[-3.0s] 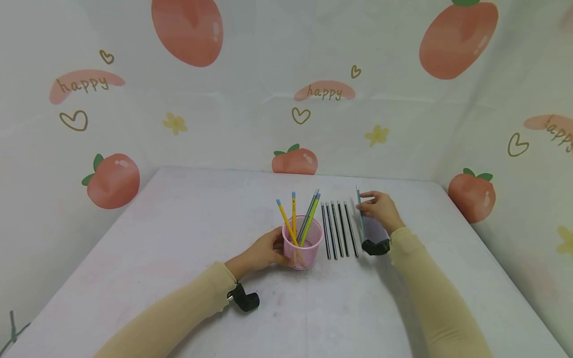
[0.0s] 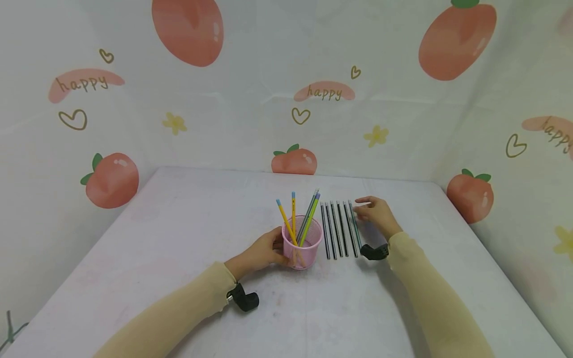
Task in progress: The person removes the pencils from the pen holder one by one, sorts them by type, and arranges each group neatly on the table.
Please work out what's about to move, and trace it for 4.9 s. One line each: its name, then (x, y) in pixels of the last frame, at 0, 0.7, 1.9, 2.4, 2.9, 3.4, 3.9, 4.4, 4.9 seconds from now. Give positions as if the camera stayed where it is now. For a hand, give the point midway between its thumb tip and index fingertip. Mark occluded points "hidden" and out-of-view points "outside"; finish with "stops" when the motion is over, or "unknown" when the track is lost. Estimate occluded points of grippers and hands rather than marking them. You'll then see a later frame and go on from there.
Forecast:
right hand: (354, 205) (338, 190) (315, 205) (308, 206) (301, 211) (317, 200) (321, 198) (311, 208) (308, 207)

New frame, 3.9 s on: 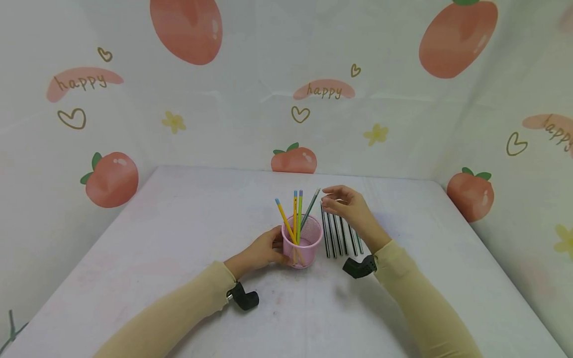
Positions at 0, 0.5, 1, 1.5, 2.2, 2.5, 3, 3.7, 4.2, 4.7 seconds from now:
teal pencil: (305, 218) (305, 218) (306, 218) (306, 218) (311, 214) (317, 208) (338, 190) (360, 189) (365, 199) (372, 216)
right hand: (321, 197) (311, 207) (308, 206) (307, 207) (313, 197) (320, 188) (345, 167) (365, 164) (369, 174) (369, 193)

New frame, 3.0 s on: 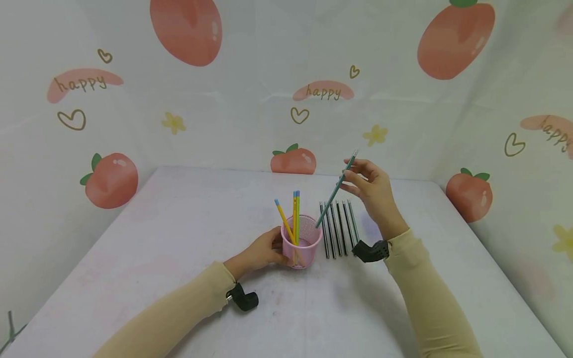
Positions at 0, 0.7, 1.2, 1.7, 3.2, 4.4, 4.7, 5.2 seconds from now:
teal pencil: (337, 190) (358, 189) (364, 200) (370, 216) (363, 226) stops
right hand: (344, 167) (364, 165) (368, 175) (368, 194) (358, 210) stops

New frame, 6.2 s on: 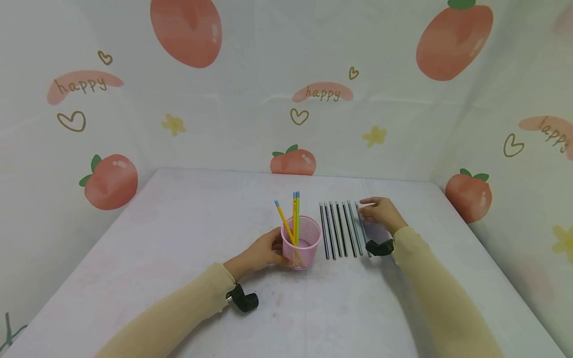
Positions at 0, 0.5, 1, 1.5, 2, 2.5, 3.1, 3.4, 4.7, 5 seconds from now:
lime green pencil with blue eraser: (297, 223) (297, 223) (297, 223) (297, 223) (297, 223) (297, 223) (298, 222) (303, 219) (349, 180) (359, 187)
right hand: (358, 208) (343, 191) (327, 189) (312, 193) (300, 199) (295, 212) (296, 211) (301, 205) (354, 161) (363, 164)

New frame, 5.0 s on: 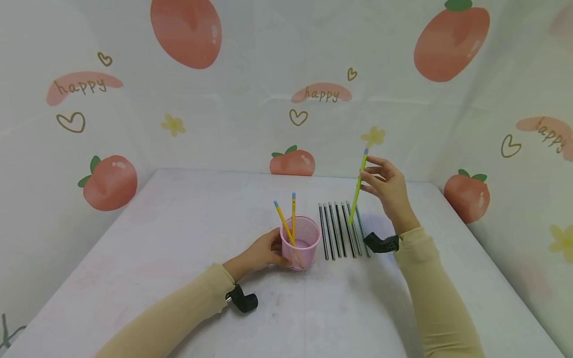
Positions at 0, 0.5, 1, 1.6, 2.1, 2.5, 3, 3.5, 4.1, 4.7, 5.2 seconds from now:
lime green pencil with blue eraser: (358, 187) (367, 200) (370, 215) (370, 227) (371, 230) (371, 231) (370, 231) (370, 231) (370, 230) (369, 225) (369, 225)
right hand: (362, 164) (369, 177) (369, 194) (366, 209) (367, 213) (365, 215) (364, 215) (364, 215) (364, 214) (361, 199) (341, 186)

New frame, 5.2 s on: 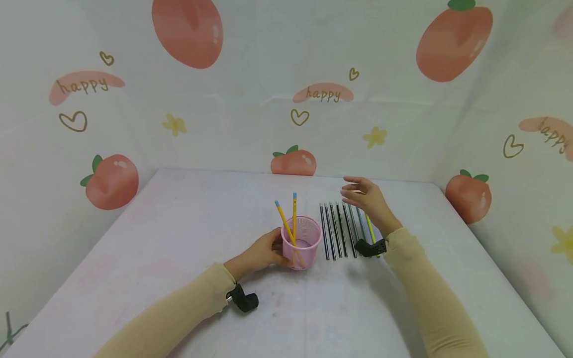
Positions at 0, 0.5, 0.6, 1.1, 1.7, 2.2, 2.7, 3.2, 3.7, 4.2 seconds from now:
yellow pencil with blue eraser: (295, 222) (295, 222) (295, 222) (295, 222) (295, 223) (296, 222) (301, 217) (314, 199) (346, 178) (368, 183)
right hand: (342, 186) (317, 189) (313, 191) (297, 205) (290, 213) (292, 211) (298, 202) (314, 180) (351, 156) (374, 161)

